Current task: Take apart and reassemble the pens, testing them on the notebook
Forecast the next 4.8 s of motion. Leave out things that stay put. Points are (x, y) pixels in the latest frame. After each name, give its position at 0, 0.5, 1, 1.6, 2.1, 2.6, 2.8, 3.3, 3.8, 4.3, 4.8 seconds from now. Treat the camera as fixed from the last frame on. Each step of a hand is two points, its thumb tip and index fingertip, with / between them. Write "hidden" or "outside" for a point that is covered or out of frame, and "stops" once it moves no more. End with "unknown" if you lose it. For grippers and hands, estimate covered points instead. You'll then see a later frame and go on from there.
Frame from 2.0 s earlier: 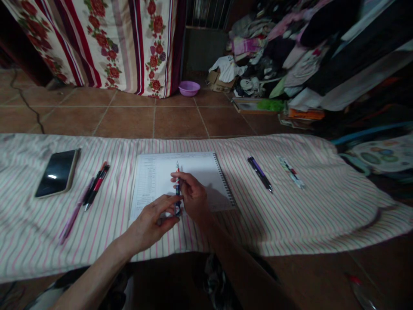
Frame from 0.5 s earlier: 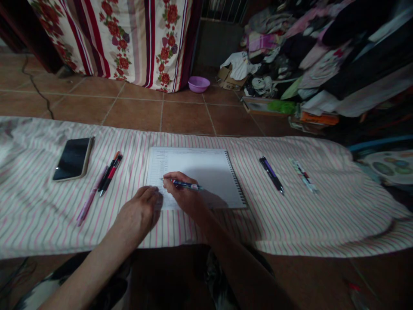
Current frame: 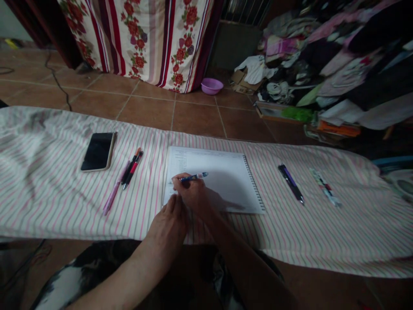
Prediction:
left hand: (176, 219)/(187, 205) (178, 218)/(189, 203) (177, 217)/(189, 202) (177, 220)/(186, 204) (176, 220)/(185, 204) (176, 220)/(184, 204) (178, 219)/(186, 208) (180, 220)/(185, 213) stops

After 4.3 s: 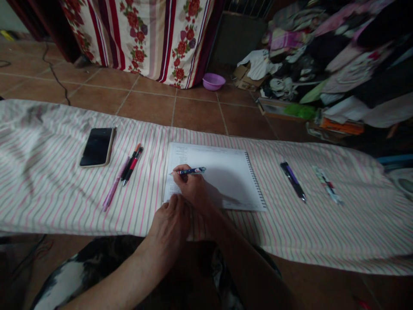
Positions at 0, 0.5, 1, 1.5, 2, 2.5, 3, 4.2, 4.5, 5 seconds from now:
blue and white pen: (190, 171) (195, 169) (237, 161) (305, 165) (341, 185) (327, 178) (300, 180) (305, 178) stops
left hand: (181, 218)/(187, 211) (181, 217)/(186, 212) (186, 209)/(188, 211) (202, 206)/(204, 208) (205, 205)/(204, 206) (203, 204)/(205, 202) (203, 204)/(205, 201) (201, 203)/(203, 205) (191, 196)/(192, 198) (137, 172)/(135, 171)
right hand: (176, 173)/(174, 174) (179, 171)/(179, 175) (218, 158)/(213, 164) (282, 169)/(285, 162) (328, 192)/(338, 190) (319, 189)/(323, 188) (303, 185)/(301, 185) (296, 177)/(293, 173) (247, 174)/(242, 168) (212, 182)/(204, 176)

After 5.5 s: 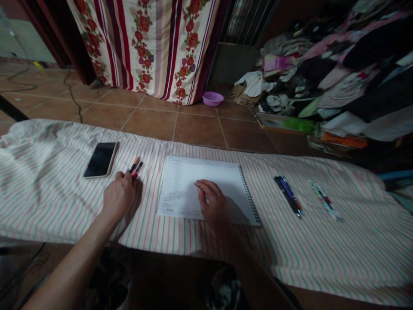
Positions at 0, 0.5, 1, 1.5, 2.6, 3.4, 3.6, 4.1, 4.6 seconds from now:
red pen with black grip: (136, 173) (145, 170) (180, 179) (188, 183) (191, 189) (197, 193) stops
left hand: (136, 179)/(131, 180) (145, 176)/(143, 167) (184, 181)/(184, 177) (193, 185)/(192, 179) (195, 194)/(196, 190) (199, 197)/(202, 197) (197, 197)/(200, 195) (196, 197)/(198, 195) (196, 195)/(196, 195)
right hand: (202, 190)/(194, 184) (207, 187)/(200, 182) (201, 186)/(198, 183) (210, 181)/(206, 183) (210, 183)/(206, 181) (214, 182)/(209, 183) (214, 182)/(207, 180) (212, 183)/(208, 183) (212, 184)/(210, 185)

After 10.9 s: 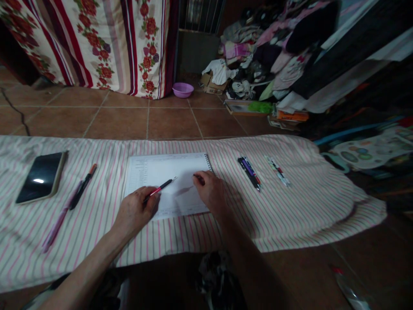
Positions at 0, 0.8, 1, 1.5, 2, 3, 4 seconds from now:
left hand: (157, 194)/(160, 192) (157, 194)/(160, 192) (157, 194)/(160, 192) (158, 194)/(159, 192) (157, 194)/(159, 192) (156, 192)/(154, 184) (146, 189)/(148, 182)
right hand: (195, 178)/(193, 177) (196, 175)/(195, 177) (194, 175)/(190, 170) (190, 177)/(187, 173) (174, 187)/(171, 189) (175, 180)/(175, 180) (174, 179)/(175, 178)

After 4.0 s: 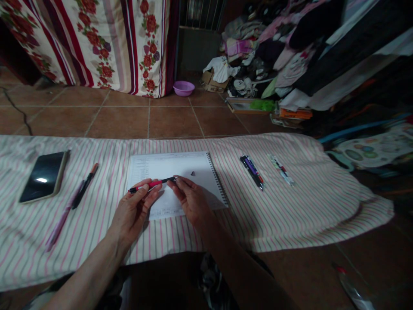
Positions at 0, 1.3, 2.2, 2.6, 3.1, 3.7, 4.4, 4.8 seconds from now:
red pen with black grip: (154, 183) (157, 186) (162, 193) stops
left hand: (148, 189)/(150, 181) (152, 190)/(153, 183) (163, 197)/(164, 201) (163, 197)/(162, 199) (165, 198)/(164, 202) stops
right hand: (176, 178)/(177, 177) (173, 180)/(175, 180) (170, 182)/(169, 180) (170, 181)/(172, 185) stops

